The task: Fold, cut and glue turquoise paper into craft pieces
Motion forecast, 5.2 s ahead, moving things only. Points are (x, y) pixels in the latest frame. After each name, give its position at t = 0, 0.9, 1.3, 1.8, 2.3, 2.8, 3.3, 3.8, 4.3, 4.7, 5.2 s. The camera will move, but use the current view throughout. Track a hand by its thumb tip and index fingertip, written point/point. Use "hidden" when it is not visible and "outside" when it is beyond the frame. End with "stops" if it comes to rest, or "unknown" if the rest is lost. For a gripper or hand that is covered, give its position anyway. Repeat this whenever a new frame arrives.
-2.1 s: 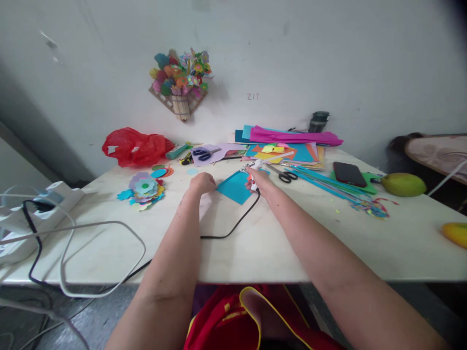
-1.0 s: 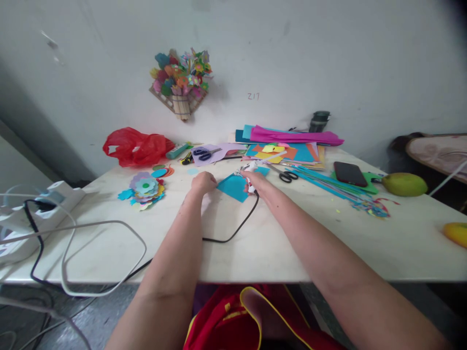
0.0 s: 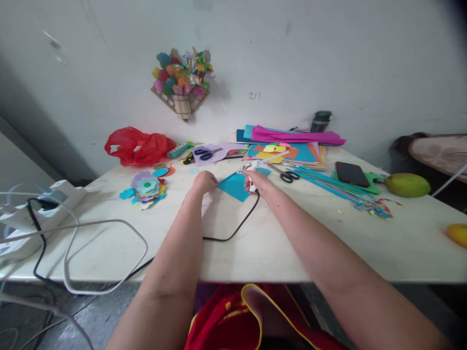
white hot glue gun: (250, 172) (246, 174) (246, 174) (249, 172) (247, 173) (247, 173) (244, 174) (241, 175) (239, 175) (239, 176) (245, 171)
right hand: (243, 170)/(245, 179) (237, 175)/(239, 181) (237, 174)/(239, 182) (241, 171)/(242, 180) (238, 171)/(241, 181) (238, 171)/(240, 181) (235, 172)/(238, 182) (232, 174)/(235, 183) (230, 175)/(234, 184) (228, 177)/(234, 186) (236, 169)/(238, 179)

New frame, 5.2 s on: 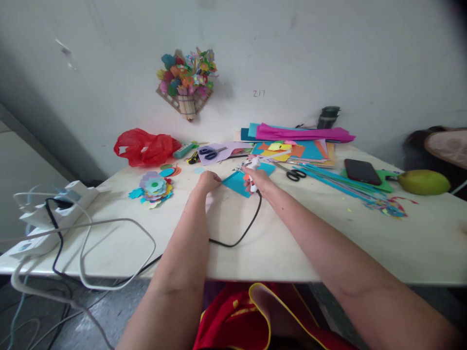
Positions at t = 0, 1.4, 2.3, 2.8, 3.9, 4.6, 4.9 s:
white hot glue gun: (251, 170) (260, 168) stops
turquoise paper sheet: (241, 183) (247, 185) (249, 185) stops
left hand: (219, 185)/(221, 182) (232, 178)/(234, 181) (238, 178)/(240, 176) (238, 178)/(241, 176) (241, 180)/(243, 176) (240, 181)/(243, 176) (244, 185)/(241, 176)
right hand: (242, 168)/(244, 178) (251, 171)/(253, 176) stops

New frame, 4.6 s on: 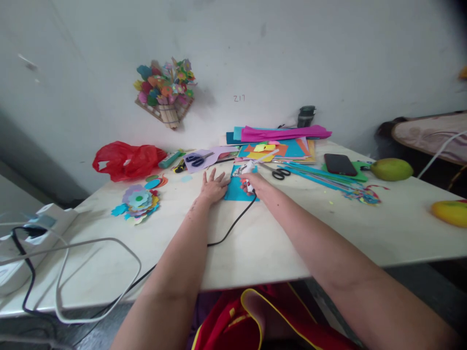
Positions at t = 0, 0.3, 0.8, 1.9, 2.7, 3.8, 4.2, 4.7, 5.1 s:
left hand: (228, 185)/(231, 180) (232, 189)/(229, 180) (232, 191)/(227, 181) (228, 195)/(227, 182) (224, 189)/(224, 183) (224, 186)/(220, 179) (223, 187)/(224, 178) (220, 177)/(222, 178) (227, 182)/(228, 178)

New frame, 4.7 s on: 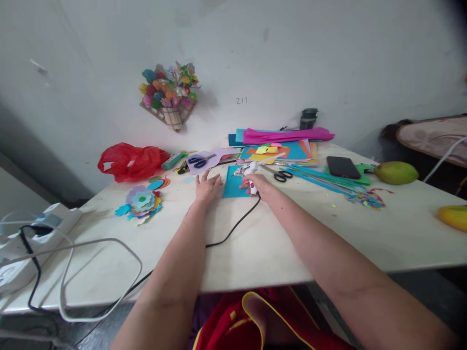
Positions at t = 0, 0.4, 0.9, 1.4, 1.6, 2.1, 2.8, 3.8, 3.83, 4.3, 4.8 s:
left hand: (222, 178)/(224, 180) (229, 183)/(230, 180) (225, 181)/(227, 179) (221, 184)/(225, 179) (222, 180)/(226, 174) (224, 176)/(225, 174) (226, 178)/(227, 176) (228, 178)/(227, 178) (228, 179)/(227, 178) (230, 177)/(231, 175) (232, 177)/(230, 172)

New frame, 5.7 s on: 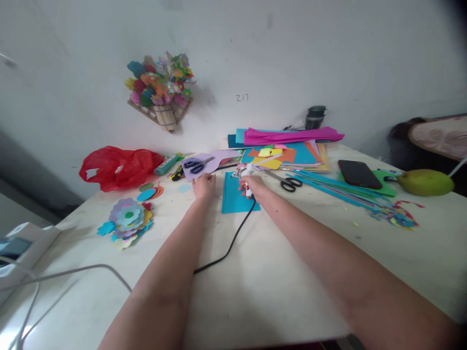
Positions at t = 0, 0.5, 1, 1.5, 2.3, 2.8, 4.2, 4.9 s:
left hand: (214, 176)/(213, 179) (223, 179)/(221, 173) unknown

